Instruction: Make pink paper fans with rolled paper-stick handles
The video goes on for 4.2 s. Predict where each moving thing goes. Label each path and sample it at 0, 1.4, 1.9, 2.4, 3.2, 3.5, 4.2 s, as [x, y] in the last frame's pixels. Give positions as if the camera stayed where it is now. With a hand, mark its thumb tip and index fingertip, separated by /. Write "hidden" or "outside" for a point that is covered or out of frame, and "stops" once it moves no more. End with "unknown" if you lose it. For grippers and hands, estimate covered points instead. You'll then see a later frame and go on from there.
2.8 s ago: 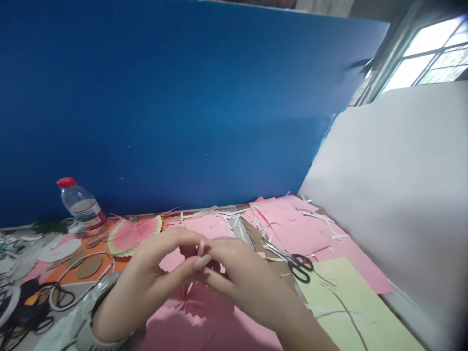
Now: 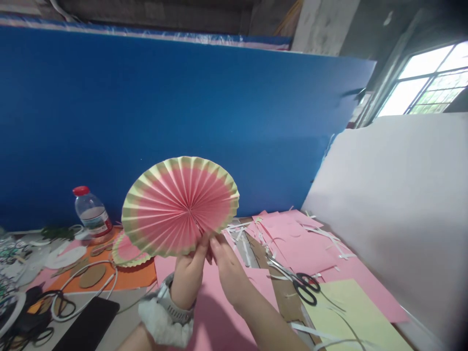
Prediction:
pink pleated paper fan with yellow rim: [183, 208] [195, 230] [191, 232] [232, 224] [206, 240] hidden hidden
right hand: [212, 234]/[197, 231] [230, 220]/[231, 235] [226, 222]/[225, 234] [233, 216]/[232, 211] [222, 232]/[224, 224] unknown

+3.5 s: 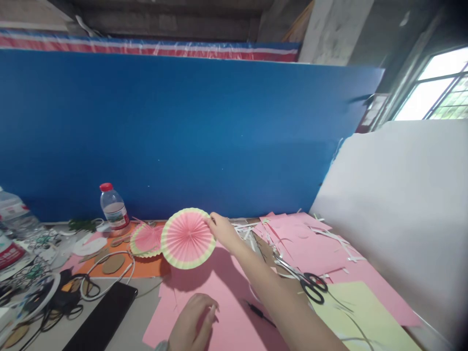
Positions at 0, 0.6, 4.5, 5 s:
thin paper strip scrap: hidden hidden [170, 275] [169, 292]
left hand: [214, 309]/[220, 312] [211, 309]/[218, 316] [174, 288]/[172, 292] unknown

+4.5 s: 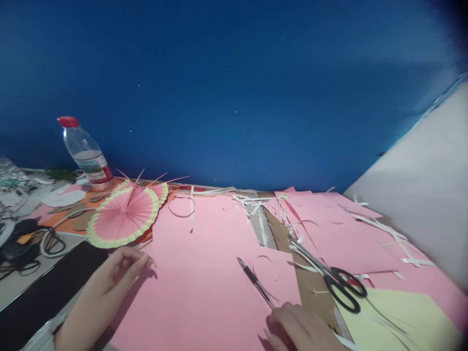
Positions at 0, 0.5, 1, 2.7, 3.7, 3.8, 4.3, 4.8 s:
thin paper strip scrap: [144, 245] [138, 265] [130, 290] hidden [161, 287] [169, 293] [290, 226] [335, 194]

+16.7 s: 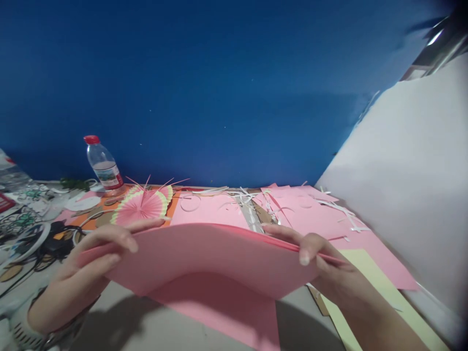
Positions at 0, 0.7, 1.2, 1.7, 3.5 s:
stack of pink paper sheets: [208, 255] [213, 272] [212, 285] [205, 299] [205, 299]
right hand: [311, 249]/[296, 261] [279, 274]/[269, 265] [265, 276]/[266, 249] [261, 282]/[263, 247] [155, 187]/[154, 185]

